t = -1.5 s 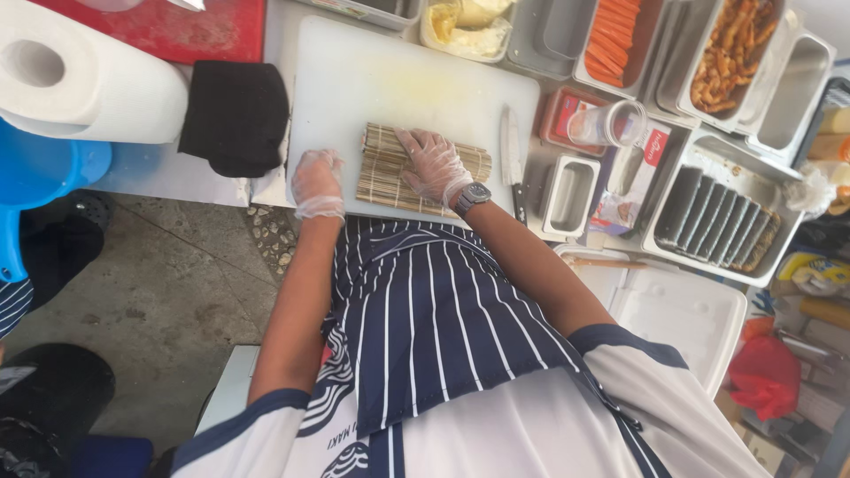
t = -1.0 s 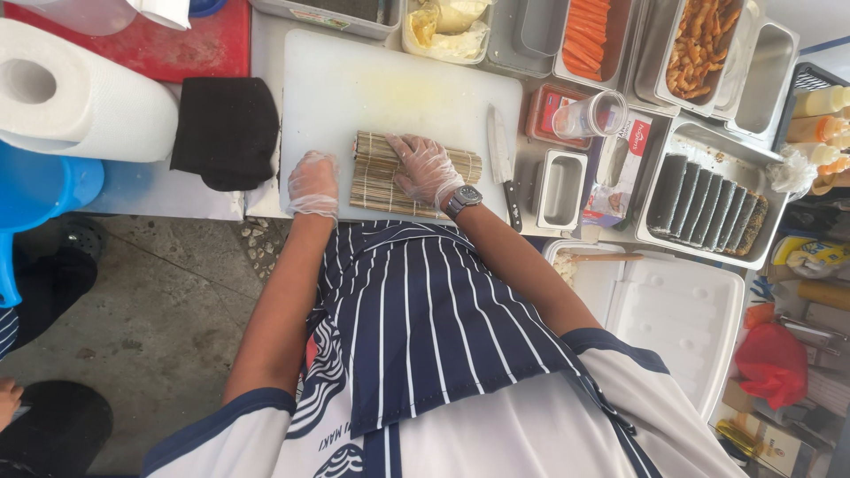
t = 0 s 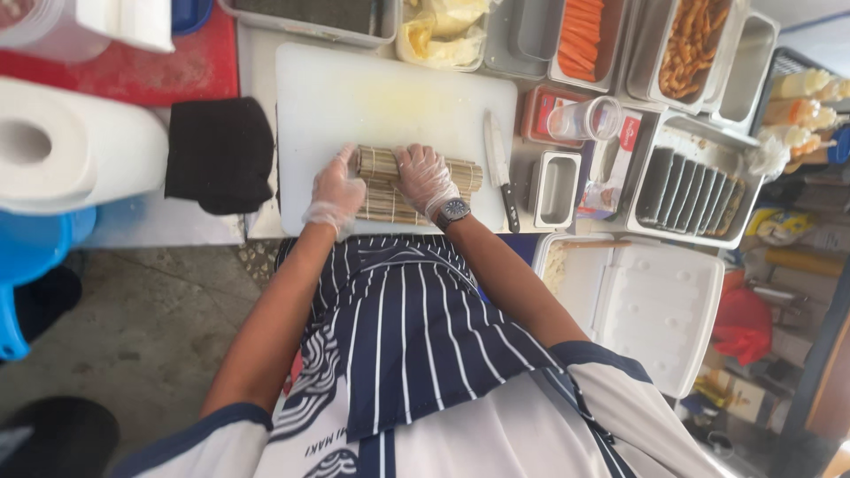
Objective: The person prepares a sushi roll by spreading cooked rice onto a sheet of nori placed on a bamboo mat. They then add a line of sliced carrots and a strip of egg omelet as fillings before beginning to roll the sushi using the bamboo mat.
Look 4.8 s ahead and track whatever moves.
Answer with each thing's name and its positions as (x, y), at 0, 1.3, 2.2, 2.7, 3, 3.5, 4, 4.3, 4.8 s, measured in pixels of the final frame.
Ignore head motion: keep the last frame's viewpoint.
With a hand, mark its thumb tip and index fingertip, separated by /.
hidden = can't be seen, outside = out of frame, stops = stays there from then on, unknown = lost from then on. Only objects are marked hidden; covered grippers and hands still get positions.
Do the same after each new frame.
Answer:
bamboo sushi mat: (414, 186) (408, 183) (441, 105) (374, 154) (379, 152) (375, 147) (377, 146) (375, 151) (373, 152)
left hand: (354, 182)/(349, 143) (413, 190)/(405, 158) (368, 132)/(352, 124) (415, 201)/(418, 145) (413, 198)/(421, 143) (413, 193)/(413, 143) (406, 194)/(417, 144) (408, 196)/(414, 148) (408, 197)/(412, 149)
right hand: (393, 183)/(398, 152) (410, 184)/(428, 163) (499, 183)/(507, 180) (458, 181)/(455, 158) (437, 179)/(436, 165) (450, 207)/(440, 174) (429, 212)/(447, 171) (441, 205)/(444, 169) (457, 192)/(454, 157)

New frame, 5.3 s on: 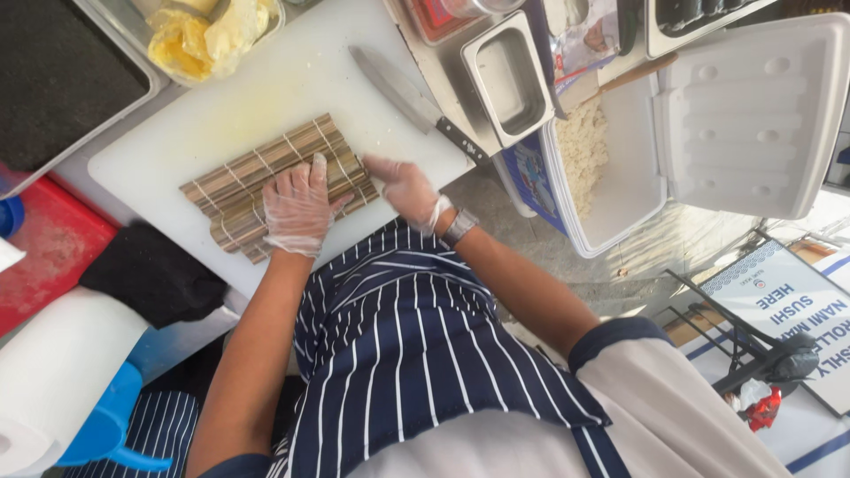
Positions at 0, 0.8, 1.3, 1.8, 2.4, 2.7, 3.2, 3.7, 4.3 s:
bamboo sushi mat: (279, 187) (282, 186) (289, 186) (291, 181) (303, 179) (304, 193) (339, 263) (330, 193) (334, 201)
left hand: (351, 199)/(317, 157) (352, 202)/(320, 156) (361, 200)/(333, 154) (335, 220)/(292, 165) (331, 201)/(309, 179) (330, 207)/(308, 192) (301, 301)/(297, 283) (337, 215)/(301, 167) (340, 214)/(333, 181)
right hand: (388, 191)/(361, 152) (388, 208)/(370, 165) (406, 186)/(385, 139) (377, 194)/(363, 147) (332, 207)/(329, 170) (335, 148)/(328, 115) (406, 265)/(389, 258) (355, 215)/(339, 164) (342, 175)/(338, 147)

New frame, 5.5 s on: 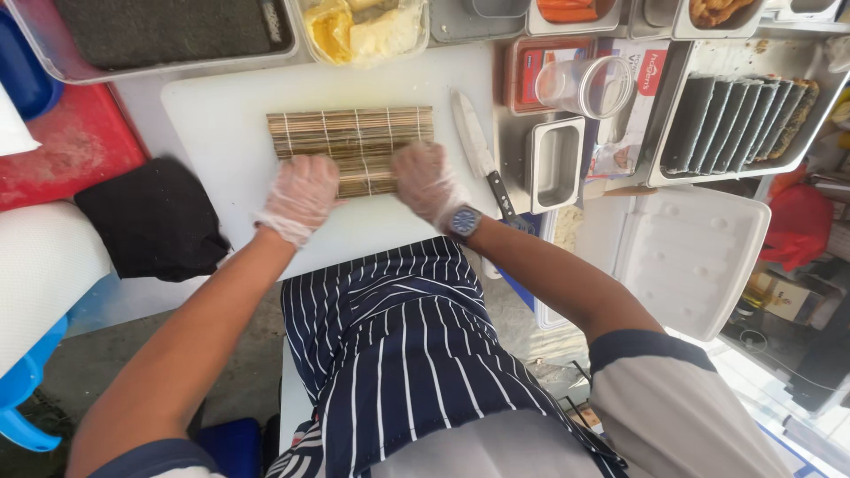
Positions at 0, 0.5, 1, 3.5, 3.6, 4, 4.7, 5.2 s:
bamboo sushi mat: (353, 151) (359, 145) (346, 53) stops
nori-wrapped sushi roll: (370, 190) (370, 190) (370, 190) (812, 110) (839, 85) (801, 161) stops
left hand: (337, 196)/(319, 164) (333, 220)/(282, 180) (242, 161)/(224, 129) unknown
right hand: (401, 181)/(408, 162) (406, 207)/(456, 163) (447, 126)/(451, 101) (776, 41)/(766, 51) (800, 18)/(787, 39) (774, 152)/(766, 138) (505, 311)/(489, 326) (551, 448)/(522, 399)

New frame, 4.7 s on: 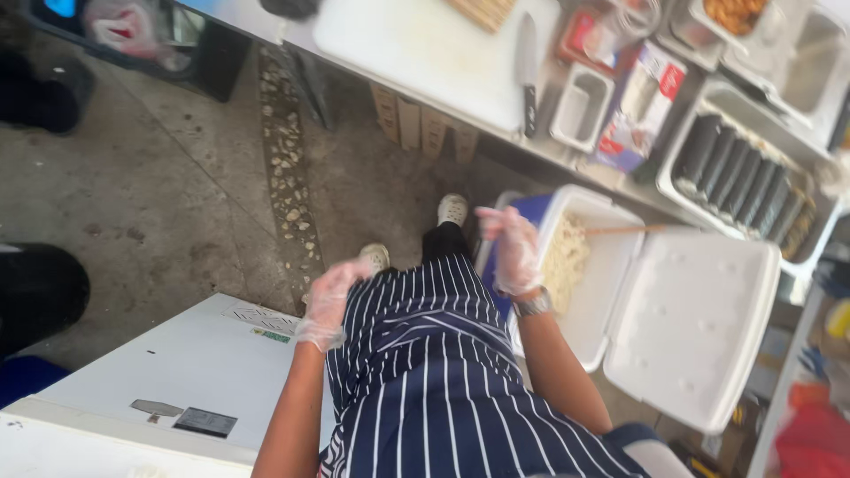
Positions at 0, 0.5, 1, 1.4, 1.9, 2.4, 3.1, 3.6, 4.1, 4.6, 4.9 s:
ball of cooked rice: hidden hidden hidden hidden hidden hidden (514, 327) (557, 347) (620, 324) (598, 344) (620, 325)
left hand: (351, 267)/(365, 264) (505, 219)/(504, 254) (405, 333)/(405, 312) (437, 352)/(429, 321) (524, 391)/(544, 350) (528, 390)/(539, 369) (535, 381)/(542, 364) (613, 365)/(629, 329) (631, 315)/(630, 310) (640, 369)/(661, 352) (639, 332)/(642, 320)
right hand: (516, 213)/(494, 229) (512, 307)/(504, 255) (602, 305)/(597, 292) (626, 336)/(614, 329) (604, 263)/(596, 253) (566, 252)/(564, 259) (520, 316)/(516, 310) (576, 336)/(563, 328) (624, 345)/(594, 326) (597, 339)/(577, 316) (628, 352)/(595, 322)

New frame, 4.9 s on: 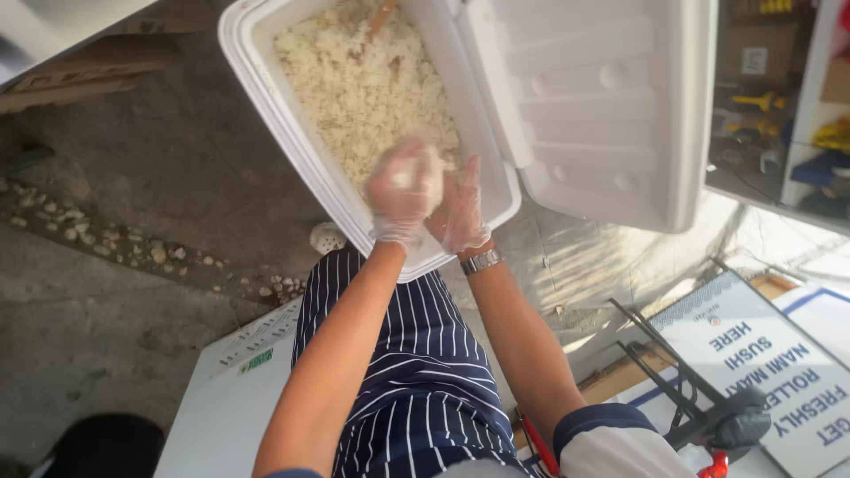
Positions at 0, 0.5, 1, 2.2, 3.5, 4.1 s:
ball of cooked rice: (409, 179) (470, 199) (449, 143) outside outside outside
left hand: (436, 164)/(430, 144) (500, 203)/(494, 171) (494, 185)/(406, 95) outside outside outside
right hand: (476, 168)/(427, 161) (487, 153)/(448, 138) (518, 95)/(435, 44) outside outside outside

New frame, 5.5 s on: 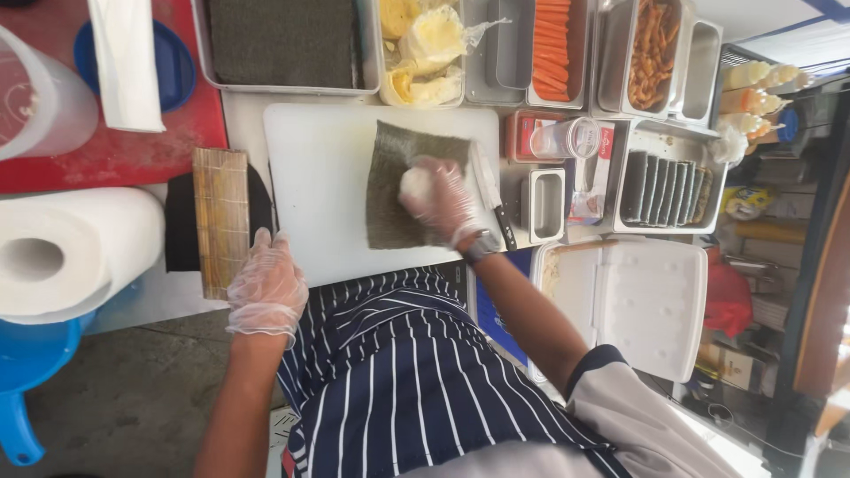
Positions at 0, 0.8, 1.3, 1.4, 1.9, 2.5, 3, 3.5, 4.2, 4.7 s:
bamboo sushi mat: (222, 222) (221, 240) stops
ball of cooked rice: (420, 187) (407, 212) (408, 205) (407, 206) (409, 213) (392, 218) (398, 225) (396, 235) (386, 222) (390, 224)
nori sheet: (413, 187) (403, 207) stops
left hand: (292, 263)/(281, 235) (344, 334)/(345, 311) (325, 275)/(332, 257) (335, 276)/(342, 256) (366, 261)/(360, 242) (364, 222)/(359, 216) (354, 228)/(357, 223) (378, 238)/(370, 234) (363, 215)/(359, 214) (359, 201)/(353, 198)
right hand: (403, 199)/(418, 159) (374, 219)/(392, 170) (356, 220)/(376, 168) (353, 216)/(373, 165) (394, 183)/(390, 154) (411, 229)/(416, 193) (424, 219)/(423, 199) (392, 233)/(399, 225) (377, 207)/(385, 208) (374, 193)/(382, 194)

